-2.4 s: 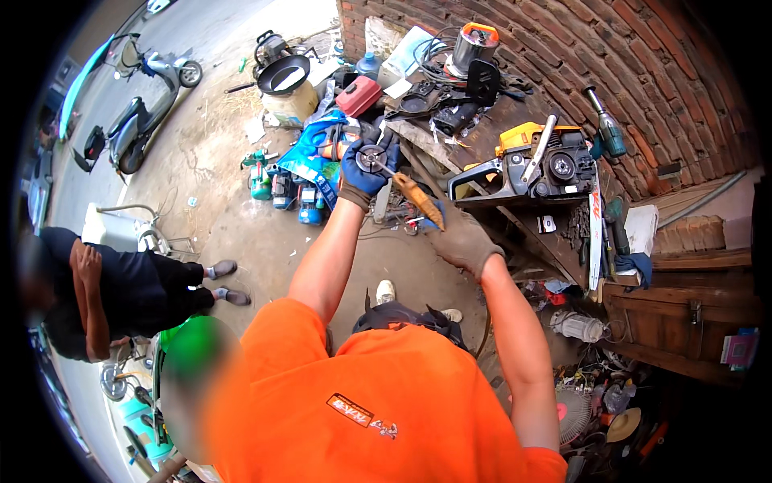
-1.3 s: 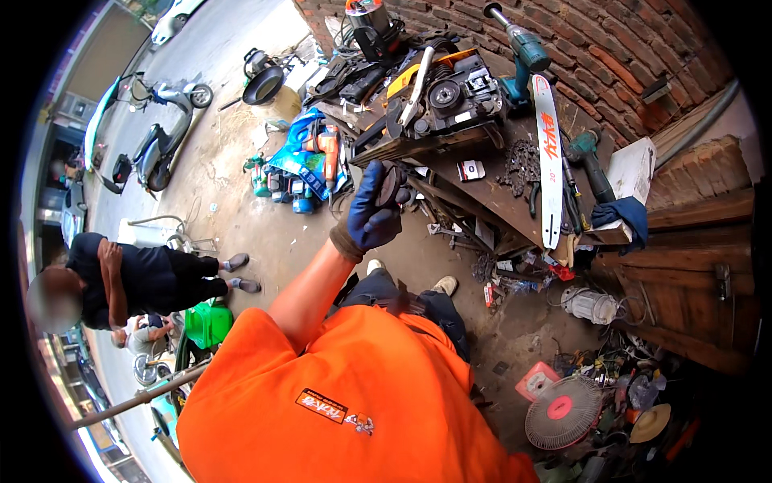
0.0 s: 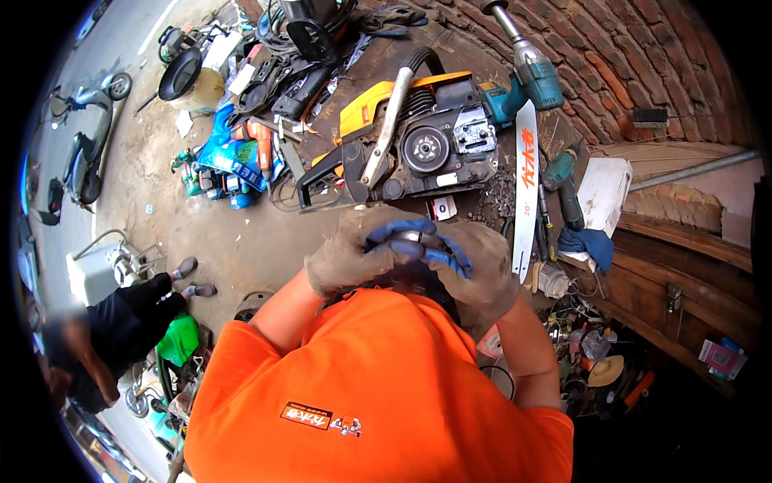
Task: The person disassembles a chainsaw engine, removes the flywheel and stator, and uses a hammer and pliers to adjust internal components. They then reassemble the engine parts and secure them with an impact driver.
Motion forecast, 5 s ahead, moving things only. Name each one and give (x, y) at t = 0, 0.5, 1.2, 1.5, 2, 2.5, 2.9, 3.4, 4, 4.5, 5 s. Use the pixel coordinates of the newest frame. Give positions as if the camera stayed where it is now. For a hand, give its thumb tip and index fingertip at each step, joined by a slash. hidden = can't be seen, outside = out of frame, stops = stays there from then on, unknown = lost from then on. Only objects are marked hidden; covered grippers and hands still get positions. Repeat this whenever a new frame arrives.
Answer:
round metal clutch: (413, 239) (435, 177) (425, 151) stops
left hand: (410, 254)/(424, 224) (420, 215)/(421, 162) (409, 182)/(409, 127) (410, 181)/(407, 129) (411, 181)/(407, 127) (410, 177)/(403, 134) (412, 179)/(402, 133) (412, 177)/(402, 132) (403, 170)/(402, 127) stops
right hand: (436, 258)/(436, 223) (460, 199)/(451, 170) (439, 179)/(443, 135) (439, 180)/(432, 130) (439, 170)/(430, 118) (440, 177)/(430, 122) (443, 178)/(430, 119) (438, 171)/(428, 115) (471, 133)/(457, 79) (453, 155)/(441, 88) (458, 167)/(439, 96)

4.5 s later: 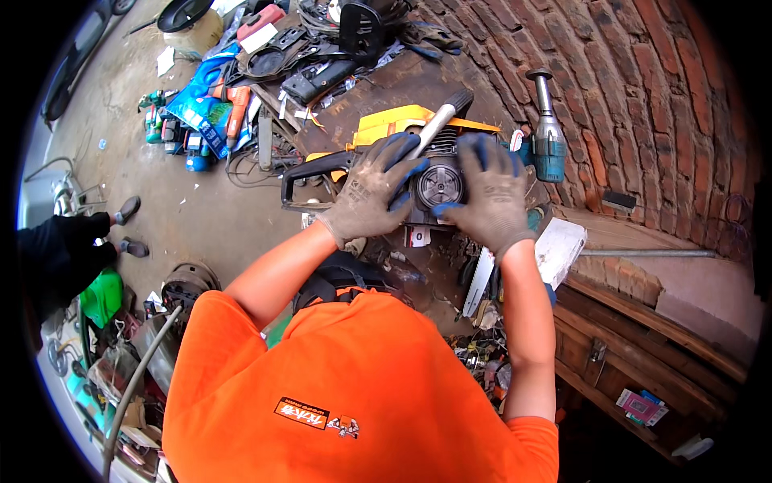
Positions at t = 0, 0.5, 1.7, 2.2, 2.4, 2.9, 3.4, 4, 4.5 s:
yellow and black chainsaw body: (422, 159) (421, 158) (413, 180) stops
teal impact driver with long socket: (548, 152) (548, 152) (535, 126) (575, 102) (610, 102) hidden hidden (577, 280) (493, 354)
left hand: (405, 197)/(425, 159) (403, 197)/(423, 160) (346, 230)/(330, 195) (286, 275)/(270, 258) (287, 266)/(271, 250) (305, 274)/(287, 252) (309, 274)/(293, 252) (356, 150)/(349, 120) (468, 129)/(475, 117)
right hand: (457, 197)/(472, 136) (456, 208)/(464, 140) (514, 127)/(513, 119) (498, 116)/(497, 103) (476, 127)/(473, 110) (463, 146)/(456, 127) (465, 159)/(457, 138) (557, 274)/(553, 252) (462, 350)/(478, 332)

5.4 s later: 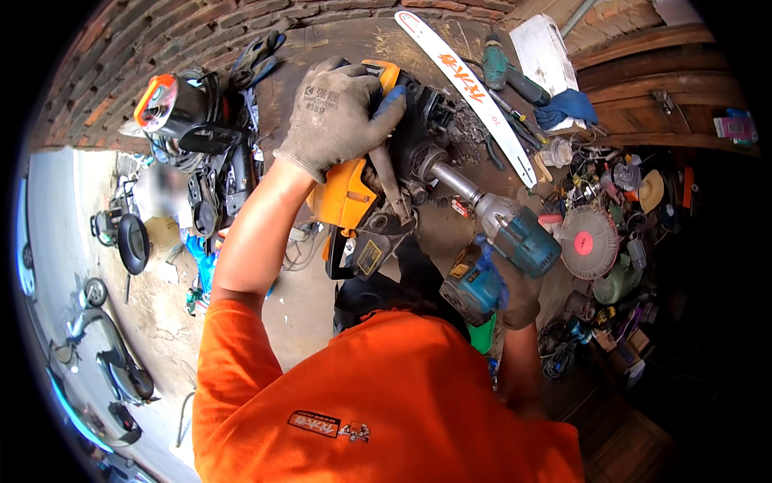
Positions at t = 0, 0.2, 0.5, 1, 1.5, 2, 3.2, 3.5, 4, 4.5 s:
yellow and black chainsaw body: (376, 169) (386, 169) (388, 173) (378, 164) (379, 146) (377, 150) (367, 118) (348, 109) (346, 124) (340, 154)
teal impact driver with long socket: (513, 238) (511, 238) (515, 234) (517, 231) (519, 238) (512, 241) (492, 265) (483, 276) (485, 248) (501, 246)
left hand: (398, 104)/(371, 100) (416, 107)/(383, 103) (423, 113)/(385, 109) (386, 118)/(364, 114) (381, 120)/(355, 121) (374, 119)/(351, 121) (331, 126)/(330, 118) (326, 129)/(316, 124) (330, 122)/(313, 124) (296, 103)/(286, 110)
right hand: (489, 252)/(502, 227) (485, 256)/(499, 231) (485, 254)/(495, 229) (485, 258)/(489, 231) (484, 261)/(480, 245) (481, 269)/(473, 253) (467, 276)/(467, 254) (466, 275)/(464, 255) (462, 266)/(454, 236) (471, 260)/(481, 219)

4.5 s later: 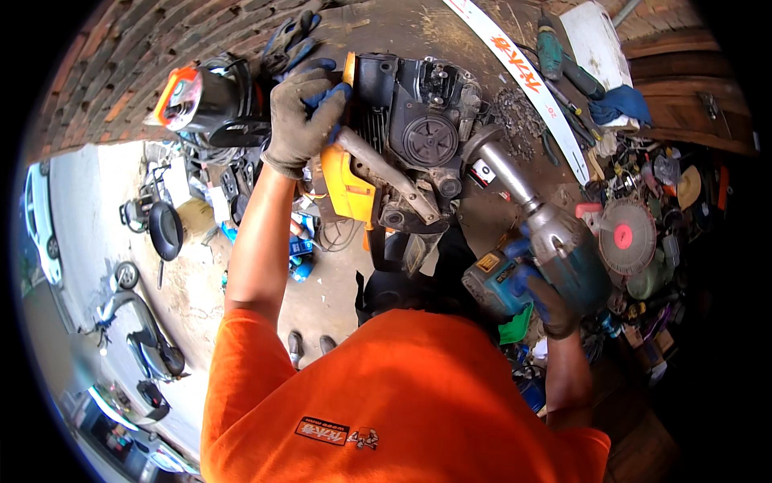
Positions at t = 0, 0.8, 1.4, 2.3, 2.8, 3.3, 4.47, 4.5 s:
yellow and black chainsaw body: (398, 151) (386, 142) (398, 127) (372, 146) (380, 139) (391, 127) (361, 163) (361, 163)
teal impact driver with long socket: (561, 260) outside outside stops
left hand: (345, 92)/(333, 100) (336, 147)/(298, 124) (401, 150)/(334, 132) (312, 121)/(301, 142) (322, 111)/(306, 122) (349, 100)/(311, 97) (291, 160)/(279, 157) (286, 160)/(278, 158)
right hand: (528, 269)/(541, 226) outside (404, 21)/(403, 6) (468, 66)/(460, 47) (471, 181)/(461, 158) (431, 207)/(444, 148) (430, 133)/(438, 74) (429, 134)/(433, 74)

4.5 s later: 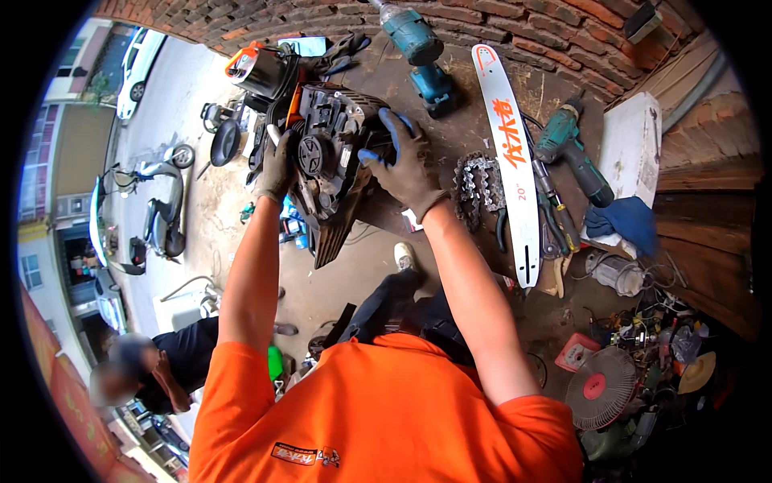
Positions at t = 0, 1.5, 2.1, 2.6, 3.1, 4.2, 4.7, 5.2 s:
yellow and black chainsaw body: (323, 159) (319, 160) (328, 156) (335, 156) (305, 150) (327, 157) stops
yellow and black screwdriver: (558, 209) (558, 209) (558, 209) (558, 209) (557, 164) (337, 126) (301, 135) (299, 143)
left hand: (289, 135)/(291, 132) (277, 140)/(284, 144) (295, 141)/(296, 129) (296, 152)/(287, 137) (375, 161)/(349, 118) (395, 142)/(382, 119) stops
right hand: (363, 155)/(388, 109) (355, 159)/(373, 113) (437, 250)/(449, 222) (562, 239)/(585, 223) (570, 186)/(593, 142) (311, 148)/(331, 111) (289, 152)/(303, 125) (287, 160)/(305, 129)

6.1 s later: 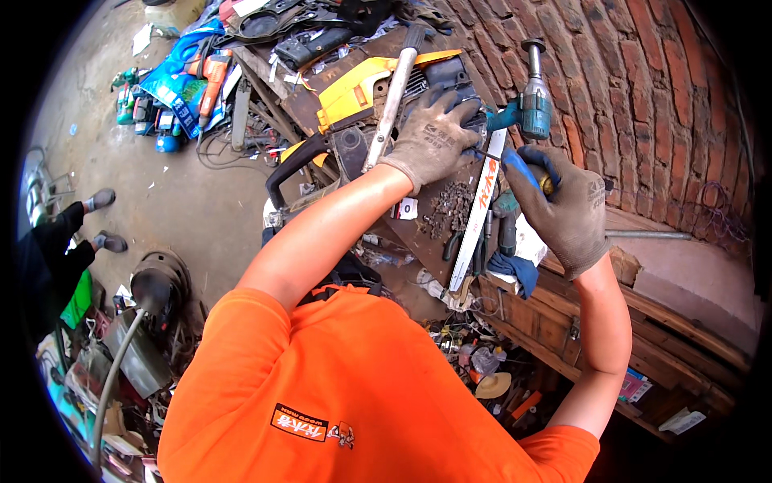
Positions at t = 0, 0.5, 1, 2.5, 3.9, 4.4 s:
yellow and black chainsaw body: (384, 118) (384, 117) (386, 117) (389, 107) (391, 102) (387, 99)
yellow and black screwdriver: (525, 171) (529, 171) (486, 146) (508, 164) hidden hidden
left hand: (470, 155)/(474, 140) (469, 157)/(475, 141) (468, 164)/(467, 146) (482, 161)/(486, 141) (453, 141)/(460, 115) (466, 147)/(459, 121)
right hand: (510, 169)/(526, 158) (513, 165)/(528, 156) (549, 148)/(509, 167) (514, 167)/(510, 123) (496, 172)/(489, 133) (505, 172)/(506, 113)

